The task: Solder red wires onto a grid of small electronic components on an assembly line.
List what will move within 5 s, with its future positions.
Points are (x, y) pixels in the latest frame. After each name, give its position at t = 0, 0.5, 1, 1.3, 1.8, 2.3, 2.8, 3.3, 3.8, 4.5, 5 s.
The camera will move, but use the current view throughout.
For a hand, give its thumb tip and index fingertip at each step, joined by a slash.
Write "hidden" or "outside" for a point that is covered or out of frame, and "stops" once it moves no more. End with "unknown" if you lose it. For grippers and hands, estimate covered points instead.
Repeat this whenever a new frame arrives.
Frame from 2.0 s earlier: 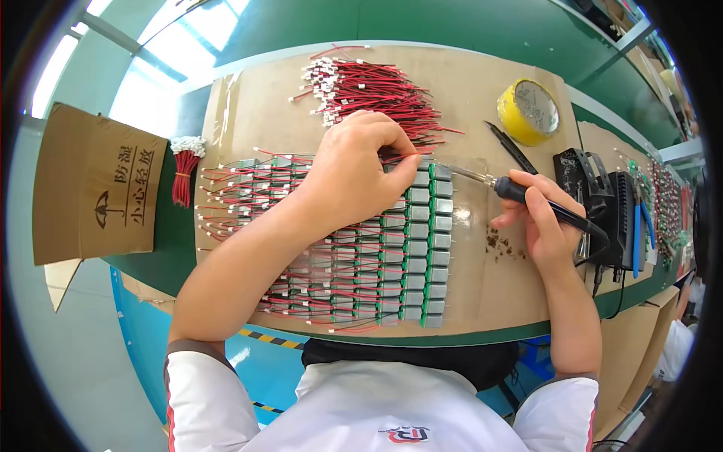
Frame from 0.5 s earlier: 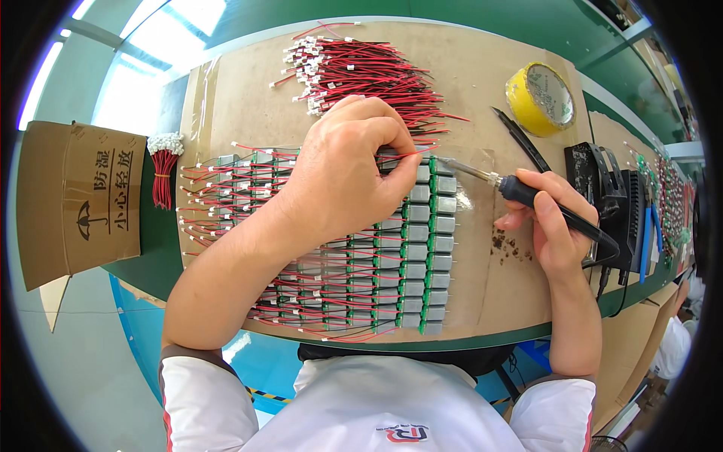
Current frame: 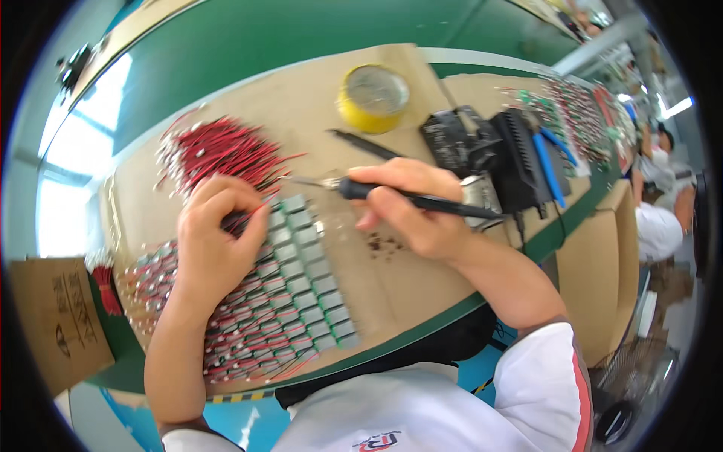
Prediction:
black soldering iron: (378, 193) (293, 172) (304, 187) (307, 172) (375, 188) (385, 191) (382, 191) (382, 192) (385, 188) (388, 198) (387, 211)
left hand: (257, 211)/(251, 212) (256, 207)/(250, 209) (264, 205)/(258, 201) (271, 203)/(263, 191) (273, 207)/(265, 205) (275, 210)/(269, 210) (274, 209)/(267, 209) (275, 208)/(266, 208) (274, 208)/(266, 207) (250, 185)/(247, 179) (188, 182)/(184, 174)
right hand: (376, 197)/(354, 177) (283, 201)/(274, 187) (284, 193)/(267, 179) (290, 188)/(272, 172) (378, 193)/(355, 147) (397, 183)/(369, 173) (391, 183)/(366, 173) (390, 186)/(367, 176) (400, 180)/(370, 170) (391, 199)/(371, 174) (367, 219)/(365, 185)

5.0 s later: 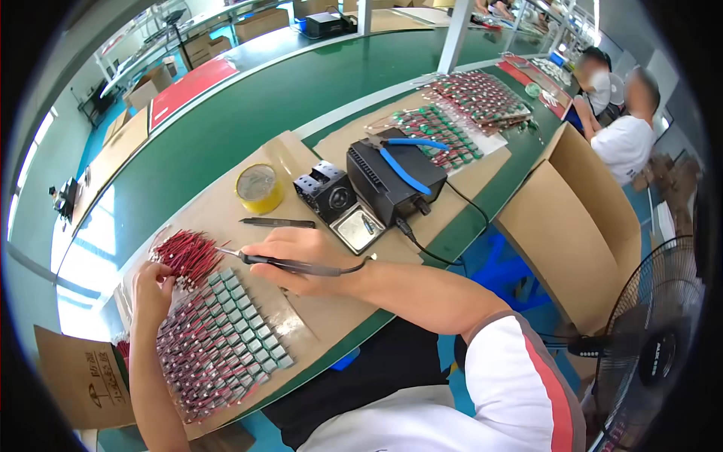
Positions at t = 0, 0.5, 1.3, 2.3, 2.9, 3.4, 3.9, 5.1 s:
black soldering iron: (271, 261) (271, 263) (286, 251) (274, 266) (274, 278) (278, 245) (289, 246) hidden
red and black wire with white connector: hidden (167, 276) (194, 288) (256, 298) (252, 302) (205, 272) (215, 285) (217, 288)
left hand: (170, 279)/(167, 274) (161, 276)/(158, 276) (190, 294)/(188, 284) (258, 307)/(260, 300) (251, 310)/(248, 305) (207, 276)/(205, 273) (220, 284)/(216, 288) (221, 285)/(218, 288)
right hand: (261, 270)/(248, 248) (259, 274)/(248, 253) (264, 270)/(256, 260) (261, 294)/(255, 279) (266, 300)/(258, 292) (282, 249)/(266, 221) (290, 236)/(278, 235) unknown

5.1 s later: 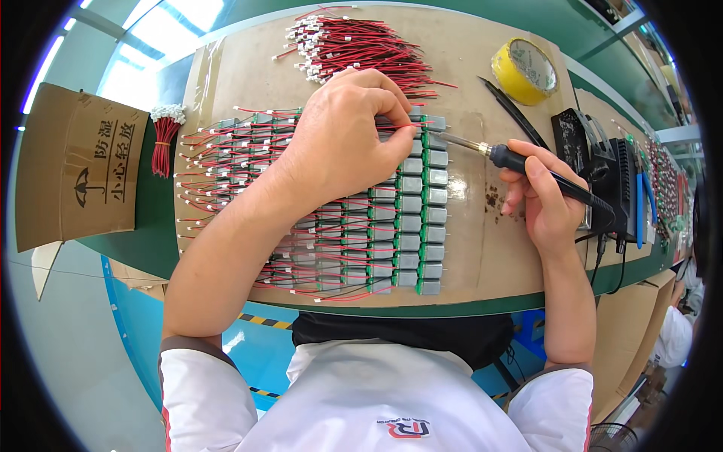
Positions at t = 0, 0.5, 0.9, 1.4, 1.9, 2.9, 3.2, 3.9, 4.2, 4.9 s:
black soldering iron: hidden (517, 163) (519, 162) (529, 157) (475, 120) (534, 174) (524, 175) stops
red and black wire with white connector: (393, 127) (394, 127) (395, 127) (394, 129) (410, 123) (403, 137) (400, 138) (397, 138) (397, 138) hidden

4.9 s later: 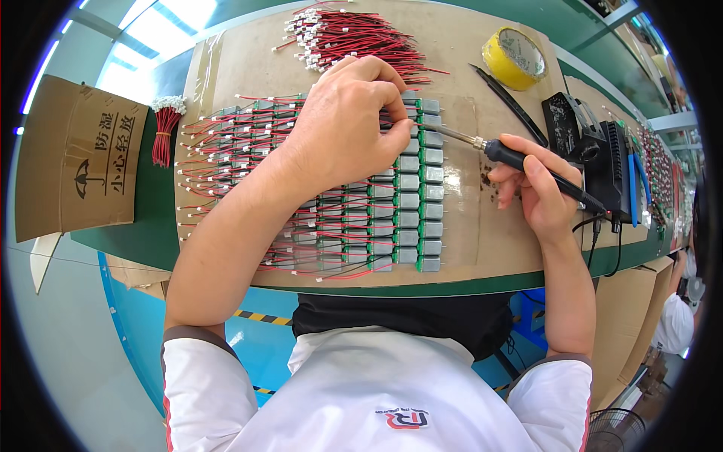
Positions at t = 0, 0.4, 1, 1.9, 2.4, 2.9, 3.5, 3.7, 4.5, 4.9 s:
black soldering iron: (513, 158) (513, 159) (517, 158) (523, 153) (524, 151) (527, 150) (537, 140) (530, 145) (519, 151) (505, 154)
red and black wire with white connector: hidden hidden hidden hidden hidden (293, 39) (281, 102) (437, 181) (446, 150) (439, 159)
right hand: (529, 156)/(500, 133) (529, 158)/(500, 135) (537, 157)/(506, 132) (539, 151)/(510, 123) (533, 150)/(511, 122) (538, 149)/(514, 120) (537, 153)/(521, 114) (493, 171)/(506, 123) (475, 173)/(491, 134) (473, 173)/(479, 134)

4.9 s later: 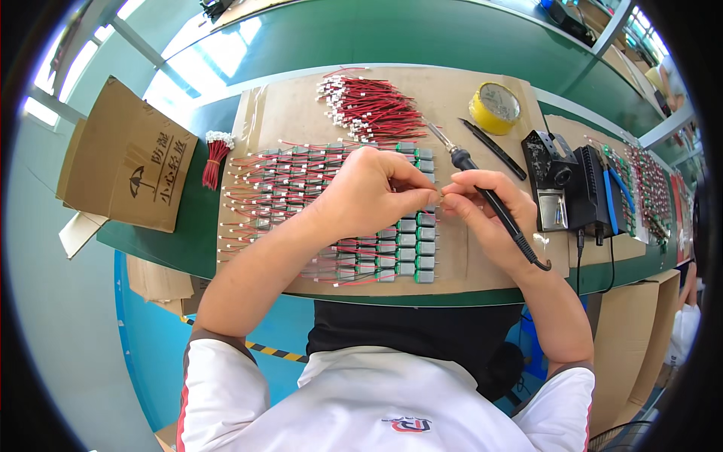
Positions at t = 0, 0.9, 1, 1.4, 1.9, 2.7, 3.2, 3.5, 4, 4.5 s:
black soldering iron: (479, 184) (498, 188) stops
red and black wire with white connector: (429, 192) (396, 171) (395, 170) (397, 172) (397, 172) (397, 172) (396, 172) (396, 172) (396, 180) (393, 182)
left hand: (427, 199)/(427, 193) (404, 176)/(393, 177) (405, 176)/(394, 176) (406, 174)/(395, 171) (406, 174)/(394, 171) (405, 175)/(395, 172) (403, 175)/(394, 172) (404, 175)/(396, 172) (403, 183)/(398, 173) (400, 187)/(392, 181)
right hand: (456, 201)/(458, 170) (504, 180)/(485, 171) (504, 180)/(485, 171) (502, 183)/(483, 173) stops

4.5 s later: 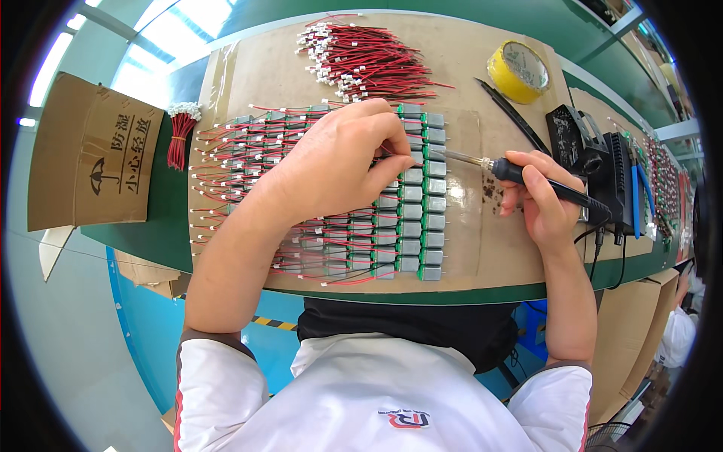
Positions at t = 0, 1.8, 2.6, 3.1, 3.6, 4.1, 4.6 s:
black soldering iron: (519, 173) (519, 175) (521, 170) (531, 154) (534, 159) (539, 162) (523, 174)
red and black wire with white connector: hidden hidden hidden hidden (341, 58) (340, 68) (462, 199)
left hand: (402, 160)/(393, 153) (407, 152)/(395, 147) (405, 158)/(394, 151) (329, 74)/(331, 68) (328, 70)/(327, 64) (340, 69)/(337, 62) (440, 217)/(437, 206)
right hand: (530, 171)/(505, 153) (531, 172)/(505, 155) (533, 167)/(509, 147) (544, 156)/(521, 126) (540, 156)/(519, 128) (539, 165)/(524, 136) (487, 195)/(501, 167)

